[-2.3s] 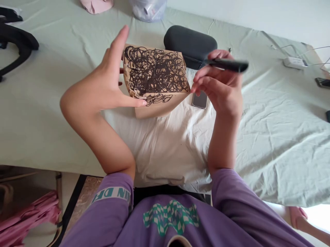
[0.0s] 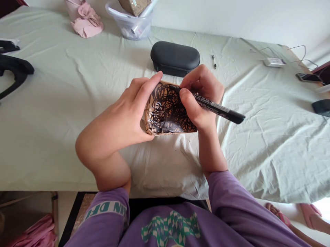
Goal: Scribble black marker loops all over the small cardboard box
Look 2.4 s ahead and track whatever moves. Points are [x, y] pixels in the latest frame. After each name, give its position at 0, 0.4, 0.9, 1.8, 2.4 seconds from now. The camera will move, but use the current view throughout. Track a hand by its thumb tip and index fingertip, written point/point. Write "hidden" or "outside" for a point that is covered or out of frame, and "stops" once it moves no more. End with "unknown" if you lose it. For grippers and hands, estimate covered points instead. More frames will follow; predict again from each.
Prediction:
small scribbled cardboard box: [170, 109] [170, 109] [154, 97] [135, 92] [136, 92]
black marker: [212, 106] [213, 105] [225, 85] [182, 109] [176, 108]
left hand: [159, 129]/[168, 74] [159, 130]/[167, 75] [142, 125]/[130, 64] [123, 111]/[102, 62] [126, 111]/[105, 62]
right hand: [168, 94]/[178, 94] [179, 88]/[185, 94] [215, 57]/[209, 70] [181, 109]/[180, 109] [176, 109]/[174, 107]

